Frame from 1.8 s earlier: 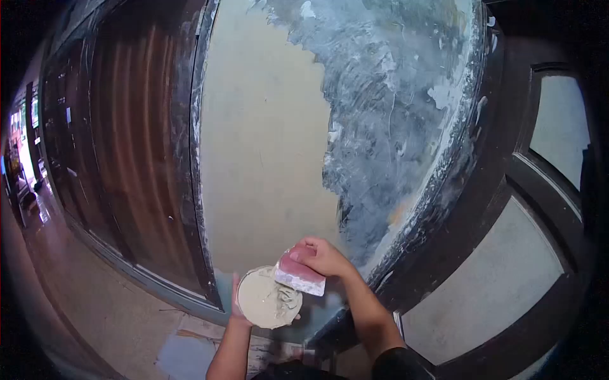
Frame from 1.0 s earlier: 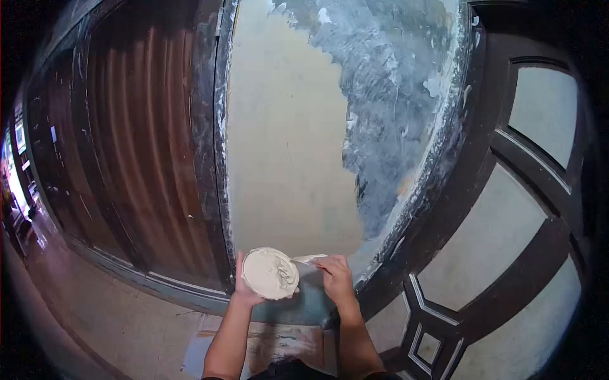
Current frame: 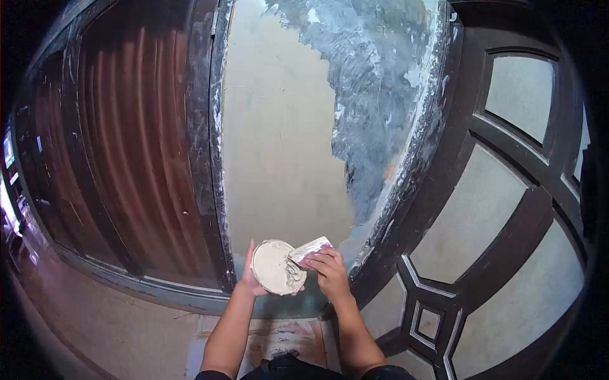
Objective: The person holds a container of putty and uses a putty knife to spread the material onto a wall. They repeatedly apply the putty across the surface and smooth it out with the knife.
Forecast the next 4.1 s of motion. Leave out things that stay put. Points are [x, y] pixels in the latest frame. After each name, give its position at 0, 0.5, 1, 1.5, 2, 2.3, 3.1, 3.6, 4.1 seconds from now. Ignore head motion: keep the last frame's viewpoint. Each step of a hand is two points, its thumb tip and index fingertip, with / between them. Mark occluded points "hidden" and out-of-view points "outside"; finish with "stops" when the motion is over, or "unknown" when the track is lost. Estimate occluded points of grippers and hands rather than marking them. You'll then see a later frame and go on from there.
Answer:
round container of putty: [279, 267] [282, 270] [287, 270] [272, 241] [243, 233] [205, 236] [169, 202] [163, 206] [161, 207]
red putty scraper: [310, 253] [309, 252] [338, 215] [364, 112] [323, 26] [292, 6] outside outside outside
left hand: [250, 239]/[294, 247] [256, 242]/[295, 249] [251, 255]/[295, 249] [232, 232]/[277, 218] [197, 233]/[239, 206] [161, 250]/[193, 227] [133, 198]/[157, 191] [127, 203]/[151, 196] [127, 204]/[152, 197]
right hand: [318, 269]/[308, 261] [315, 266]/[307, 260] [352, 215]/[351, 210] [360, 107]/[372, 95] [323, 15]/[342, 11] outside outside outside outside

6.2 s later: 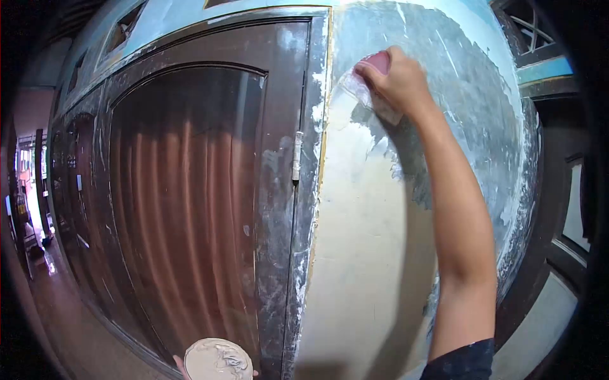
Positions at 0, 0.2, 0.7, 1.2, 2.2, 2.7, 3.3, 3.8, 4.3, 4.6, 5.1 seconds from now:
round container of putty: hidden [215, 366] [217, 373] [222, 374] outside outside outside [369, 373] [343, 367] [294, 370] [243, 362]
red putty scraper: [367, 84] [359, 113] [398, 89] [360, 98] [392, 325] [435, 342] [437, 357] [417, 360] [405, 310] [412, 186] [386, 118]
right hand: [355, 73]/[379, 64] [352, 91]/[375, 78] [385, 69]/[412, 68] [359, 85]/[385, 77] [401, 342]/[394, 340] [440, 365]/[434, 365] [445, 370]/[439, 371] [431, 369]/[421, 371] [428, 307]/[426, 302] [421, 172]/[428, 156] [382, 98]/[401, 85]

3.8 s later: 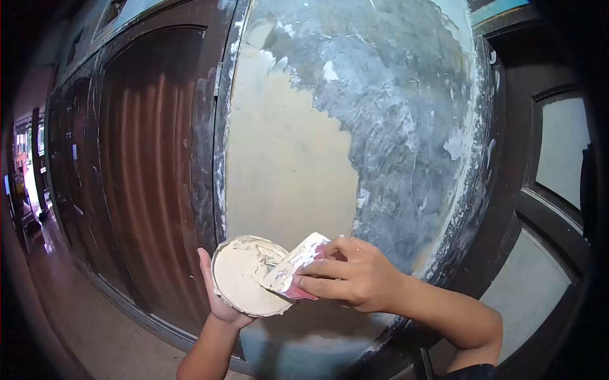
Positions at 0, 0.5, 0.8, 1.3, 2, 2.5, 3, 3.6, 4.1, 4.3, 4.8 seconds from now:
round container of putty: [254, 275] [225, 257] [186, 252] [153, 241] [156, 235] [151, 237] [149, 242] [147, 248] [141, 248] [138, 247] [153, 250]
red putty scraper: [299, 267] [265, 183] [291, 84] [296, 47] [305, 30] [290, 51] [306, 29] [307, 33] [295, 54] [318, 39] [302, 22]
left hand: [197, 249]/[260, 238] [176, 228]/[245, 226] [139, 229]/[197, 217] [111, 228]/[155, 210] [115, 223]/[159, 206] [112, 223]/[152, 206] unknown
right hand: [323, 291]/[300, 282] [296, 188]/[284, 174] [291, 68]/[308, 60] [286, 30]/[312, 21] [291, 22]/[315, 15] [281, 25]/[305, 17] [292, 13]/[318, 10] [293, 14]/[319, 15] [291, 30]/[317, 26] [308, 20]/[335, 22] [306, 14]/[323, 8]

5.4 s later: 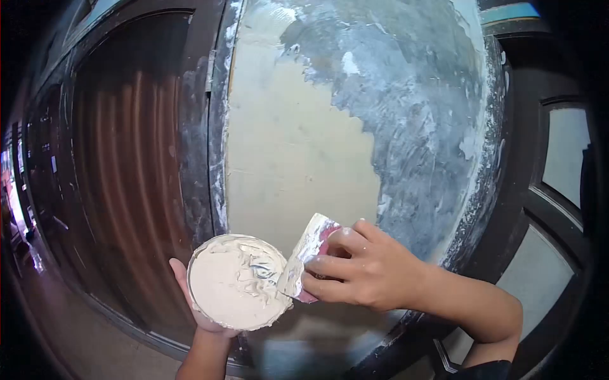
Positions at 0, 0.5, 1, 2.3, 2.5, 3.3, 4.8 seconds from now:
round container of putty: [239, 282] [267, 288] [258, 289] [163, 278] [162, 277] [152, 287] [148, 319]
red putty scraper: [309, 257] [332, 273] [342, 190] [333, 33] [326, 33] [308, 49] [359, 46]
left hand: [170, 261]/[227, 236] [199, 263]/[262, 244] [190, 265]/[266, 248] [115, 265]/[163, 241] [113, 266]/[161, 242] [102, 277]/[149, 251] [98, 306]/[142, 280]
right hand: [327, 293]/[316, 280] [356, 296]/[339, 287] [361, 185]/[361, 164] [321, 12]/[349, 14] [314, 16]/[343, 14] [298, 27]/[329, 21] [363, 20]/[387, 34]

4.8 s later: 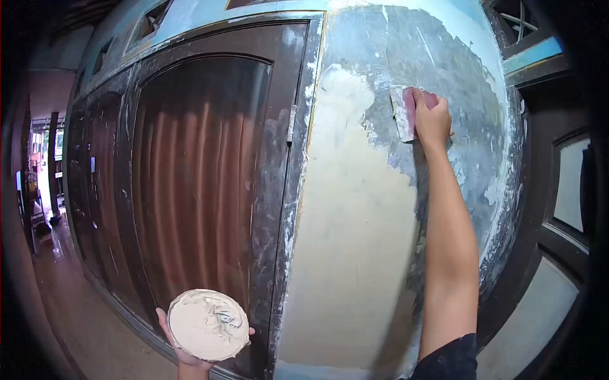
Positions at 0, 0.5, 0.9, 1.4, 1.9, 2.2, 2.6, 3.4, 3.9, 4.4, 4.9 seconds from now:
round container of putty: [208, 325] [261, 313] [301, 316] [319, 321] [299, 317] [270, 311] [243, 305] [236, 304] [226, 312] [238, 332] [309, 356]
red putty scraper: [408, 111] [326, 268] [357, 293] [360, 298] [374, 227] [401, 139] [394, 114] [398, 110] [385, 118] [416, 109] [360, 327]
left hand: [155, 306]/[211, 291] [199, 292]/[267, 276] [239, 290]/[295, 276] [260, 294]/[318, 283] [246, 291]/[311, 283] [216, 290]/[274, 278] [189, 288]/[238, 274] [183, 288]/[238, 272] [171, 296]/[223, 281] [179, 314]/[235, 298] [258, 342]/[318, 325]
right hand: [413, 89]/[430, 99] [343, 286]/[328, 279] [369, 317]/[352, 310] [376, 319]/[364, 309] [391, 230]/[391, 221] [399, 124]/[414, 119] [386, 97]/[405, 95] [387, 93]/[408, 91] [379, 101]/[402, 98] [419, 91]/[435, 99] [373, 334]/[368, 329]

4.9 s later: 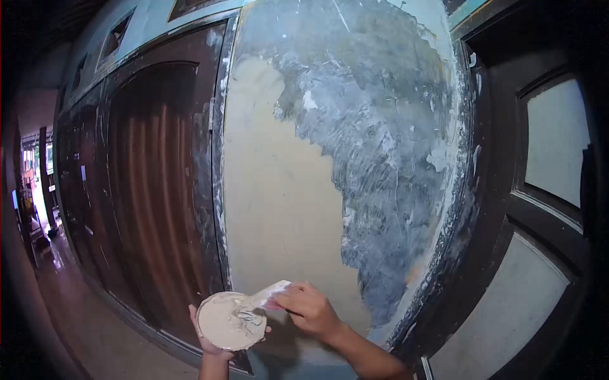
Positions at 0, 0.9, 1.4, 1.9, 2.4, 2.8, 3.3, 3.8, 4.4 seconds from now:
round container of putty: [231, 321] [256, 339] [255, 324] [257, 323] [260, 324] [243, 333] [242, 331] [254, 333] [251, 339]
red putty scraper: [269, 296] [303, 333] [296, 327] [290, 332] [283, 334] [319, 333] [357, 263] [353, 245] [353, 254]
left hand: [187, 303]/[238, 292] [223, 316]/[267, 316] [226, 295]/[269, 304] [228, 294]/[270, 301] [230, 297]/[271, 304] [209, 314]/[254, 314] [205, 314]/[247, 309] [214, 319]/[258, 310] [211, 330]/[248, 317]
right hand: [286, 306]/[276, 298] [314, 347]/[303, 342] [309, 344]/[293, 339] [303, 349]/[289, 342] [302, 349]/[288, 342] [330, 332]/[332, 325] [355, 258]/[366, 245] [351, 245]/[360, 231] [350, 247]/[361, 233]

